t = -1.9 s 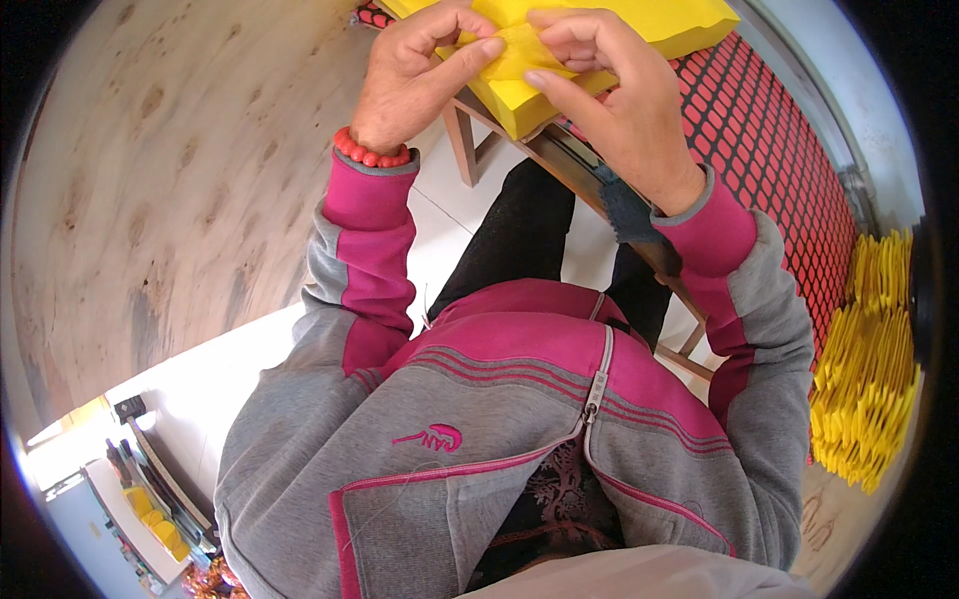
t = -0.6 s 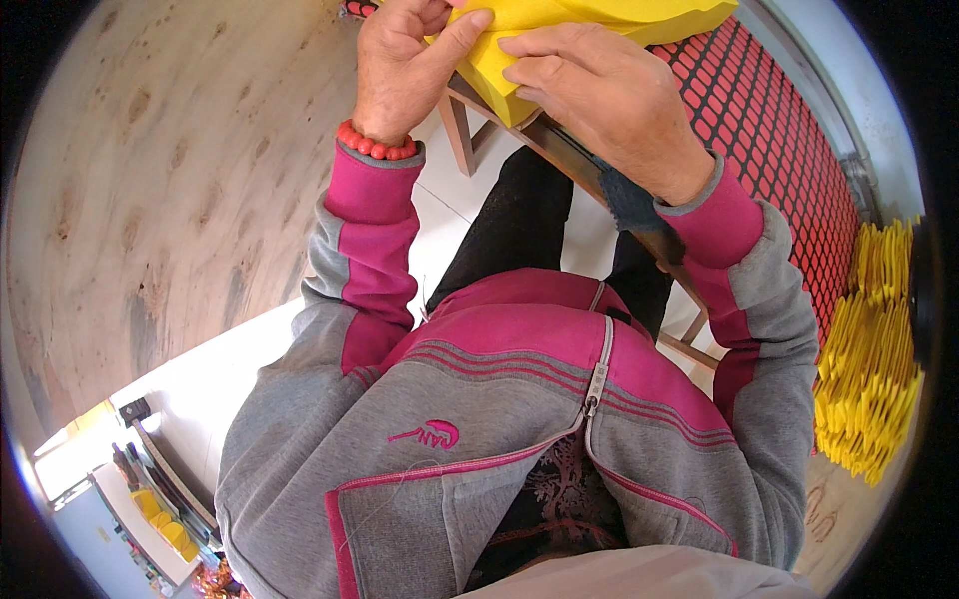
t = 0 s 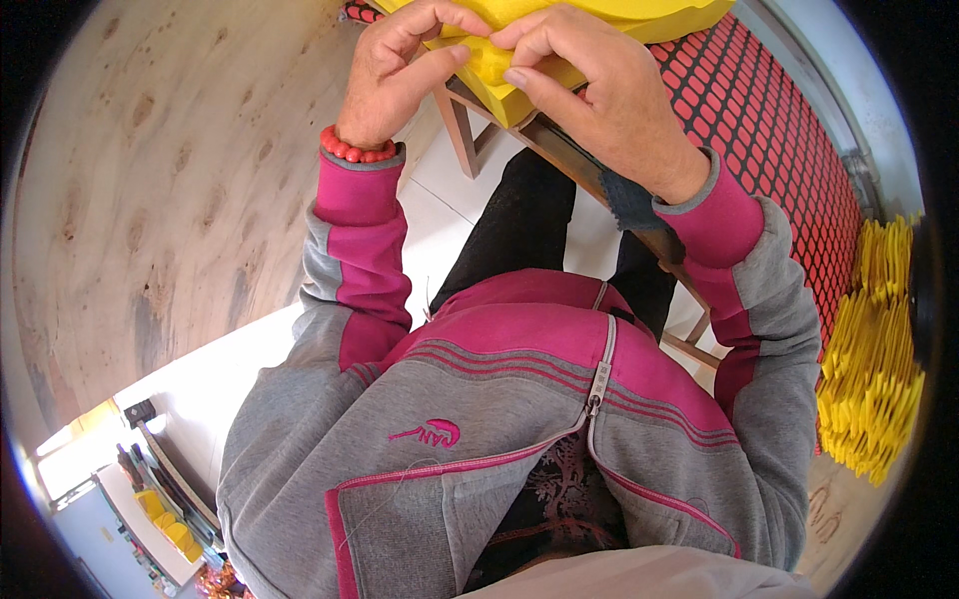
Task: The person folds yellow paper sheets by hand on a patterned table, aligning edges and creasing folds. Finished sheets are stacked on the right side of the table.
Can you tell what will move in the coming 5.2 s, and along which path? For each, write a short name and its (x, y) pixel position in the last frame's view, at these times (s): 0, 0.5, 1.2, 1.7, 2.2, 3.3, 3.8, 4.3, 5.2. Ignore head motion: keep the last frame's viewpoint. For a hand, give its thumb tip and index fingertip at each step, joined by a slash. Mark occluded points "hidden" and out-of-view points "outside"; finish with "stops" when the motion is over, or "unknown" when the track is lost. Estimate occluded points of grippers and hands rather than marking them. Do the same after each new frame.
bunch of yellow paper sheets: (506, 12) (502, 30) (464, 32) (527, 4) outside (503, 3) (487, 18) (491, 21) (495, 16)
left hand: (458, 48)/(471, 42) (475, 52)/(472, 44) (418, 0)/outside (458, 34)/(478, 25) (451, 32)/(481, 29) (446, 66)/(462, 46) (453, 51)/(455, 40) (441, 51)/(448, 41) (459, 48)/(458, 44)
right hand: (524, 75)/(530, 63) (526, 55)/(536, 45) (633, 235)/(639, 221) (628, 233)/(636, 219) (534, 96)/(524, 74) (522, 69)/(528, 55) (522, 70)/(532, 50) (523, 71)/(532, 55) (523, 68)/(544, 40)

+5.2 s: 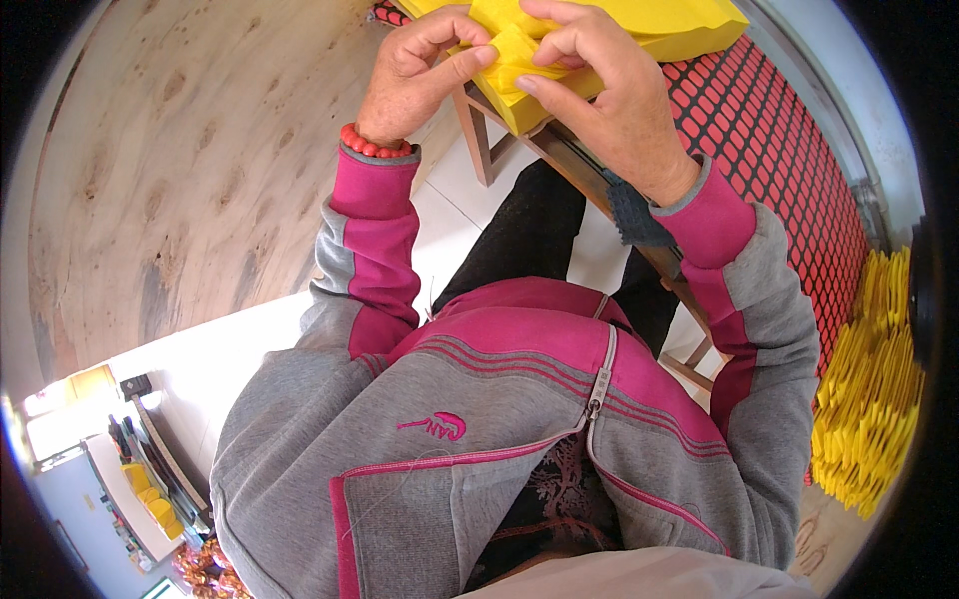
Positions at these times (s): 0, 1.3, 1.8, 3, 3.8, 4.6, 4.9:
bunch of yellow paper sheets: (511, 27) (511, 38) (512, 40) (516, 30) (519, 35) (536, 18) (534, 18)
left hand: (477, 55)/(476, 52) (485, 56)/(486, 53) (491, 58)/(482, 60) (484, 59)/(489, 43) (470, 21)/(467, 9) (470, 26)/(474, 23) (461, 36)/(485, 35)
right hand: (534, 77)/(554, 52) (530, 84)/(531, 67) (531, 80)/(542, 68) (537, 59)/(550, 41) (635, 247)/(638, 230) (612, 251)/(615, 230) (551, 96)/(547, 70)

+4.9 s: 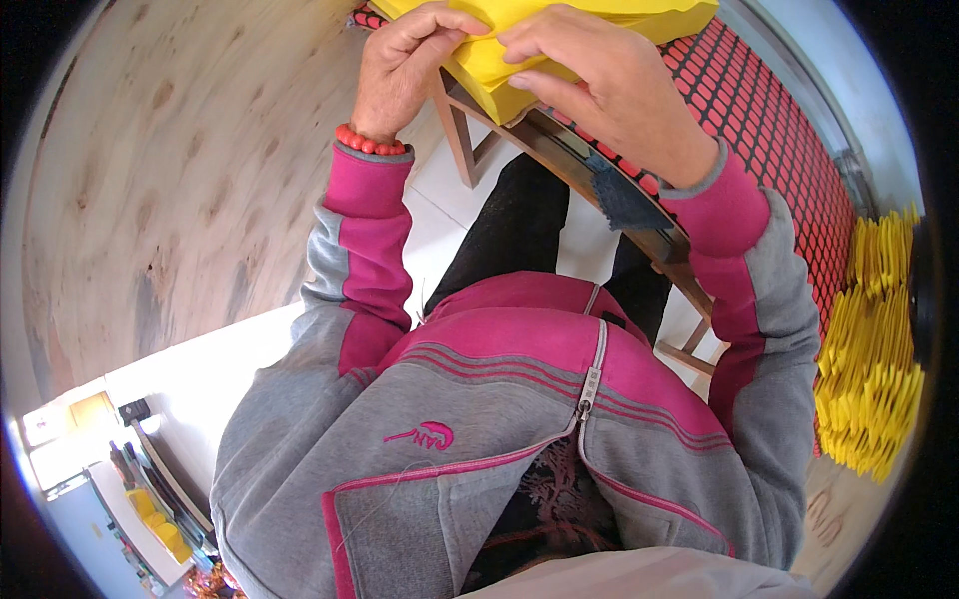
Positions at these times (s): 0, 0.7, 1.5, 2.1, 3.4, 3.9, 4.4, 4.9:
bunch of yellow paper sheets: (509, 12) (489, 23) stops
left hand: (440, 34)/(463, 32) (455, 61)/(466, 48) (466, 50)/(458, 51) (468, 58)/(459, 53) (464, 64)/(462, 50) (471, 56)/(464, 52) (472, 54)/(462, 51) (463, 65)/(460, 48)
right hand: (530, 83)/(525, 59) (517, 64)/(522, 53) stops

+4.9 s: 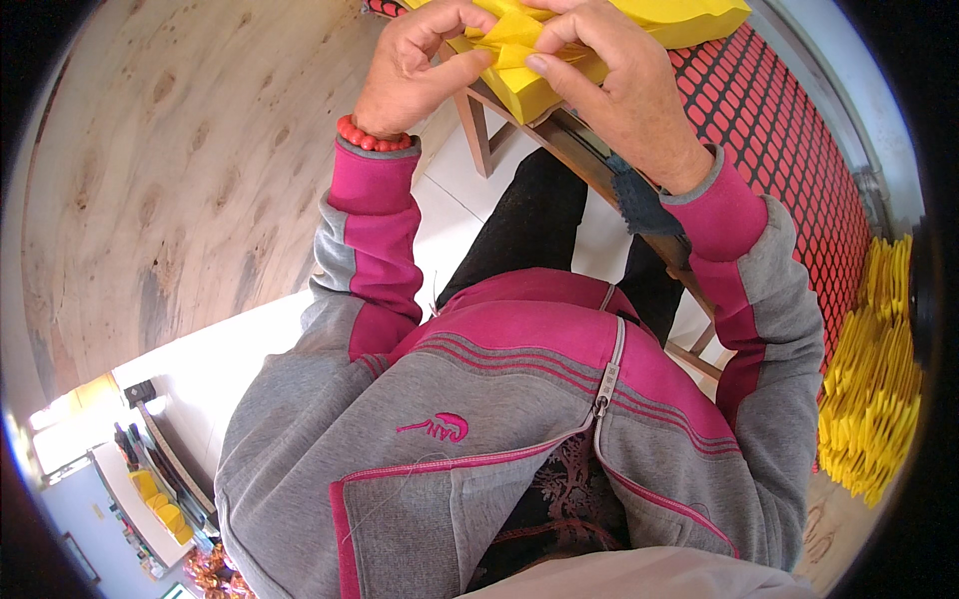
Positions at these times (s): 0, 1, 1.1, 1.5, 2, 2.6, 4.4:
bunch of yellow paper sheets: (514, 22) (495, 45) (497, 43) (550, 11) (536, 1) (517, 11) (517, 29)
left hand: (486, 59)/(483, 40) (465, 7)/(455, 1) (461, 13)/(469, 12) (476, 29)/(498, 27) (466, 27)/(499, 27) (479, 45)/(499, 32) (489, 33)/(486, 36)
right hand: (545, 63)/(556, 49) (637, 243)/(641, 225) (643, 237)/(646, 222) (639, 241)/(647, 233) (558, 81)/(560, 57) (546, 66)/(560, 50) (531, 58)/(545, 41)

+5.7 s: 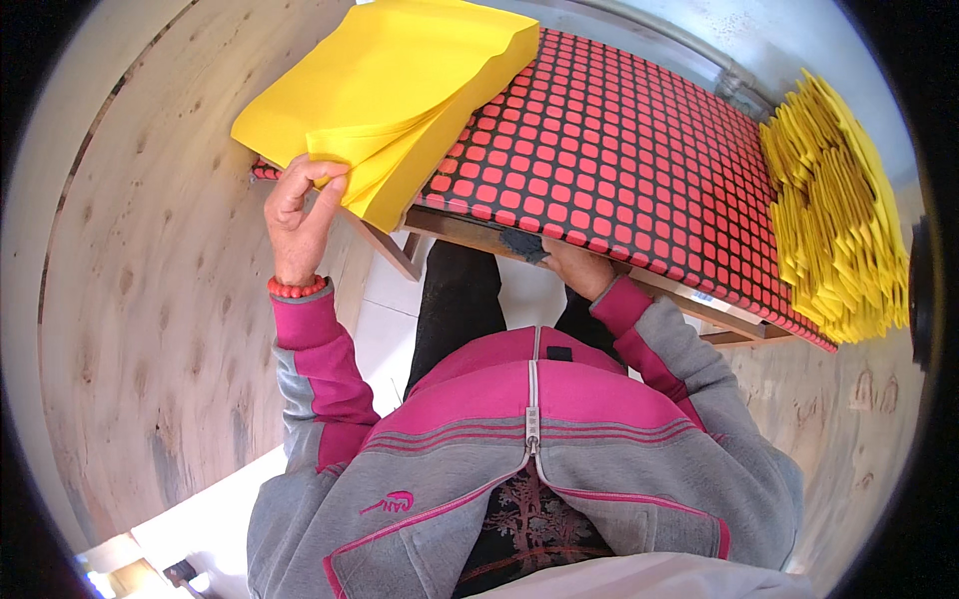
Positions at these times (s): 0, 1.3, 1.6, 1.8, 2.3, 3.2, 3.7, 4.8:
bunch of yellow paper sheets: (393, 78) (350, 134) (344, 146) (346, 148) (347, 150) (346, 152) (345, 154) (338, 159)
left hand: (337, 181)/(340, 172) (337, 185)/(344, 172) (333, 178)/(331, 170) (330, 174)/(329, 167) (320, 185)/(336, 171) (327, 182)/(331, 174) (320, 177)/(326, 168) (329, 166)/(317, 168)
right hand: (546, 254)/(543, 233) (377, 178)/(378, 164) (377, 182)/(374, 165) (375, 183)/(374, 171) (374, 177)/(376, 163) (377, 180)/(375, 161) (374, 181)/(370, 166) (369, 193)/(365, 182)

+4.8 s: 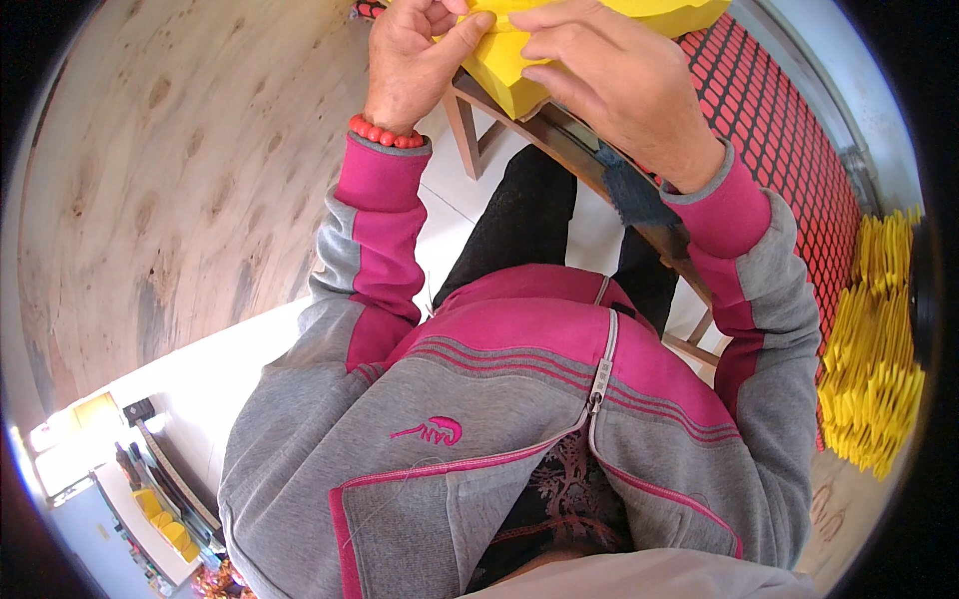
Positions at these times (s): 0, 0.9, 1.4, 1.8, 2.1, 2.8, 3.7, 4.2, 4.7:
bunch of yellow paper sheets: (502, 12) (515, 40) (545, 16) (534, 9) (526, 4) (506, 20) (503, 24) (509, 4) outside
left hand: (473, 19)/(458, 15) (469, 27)/(491, 23) (473, 29)/(501, 26) (470, 28)/(494, 27) (473, 31)/(499, 29) (480, 46)/(474, 43) (473, 40)/(468, 41) (478, 42)/(481, 30) (498, 39)/outside
right hand: (540, 63)/(547, 48) (634, 218)/(643, 211) (600, 215)/(605, 196) (532, 82)/(535, 62) (528, 66)/(523, 49) (535, 65)/(546, 38) (532, 65)/(543, 51) (553, 38)/(566, 23) (637, 10)/outside

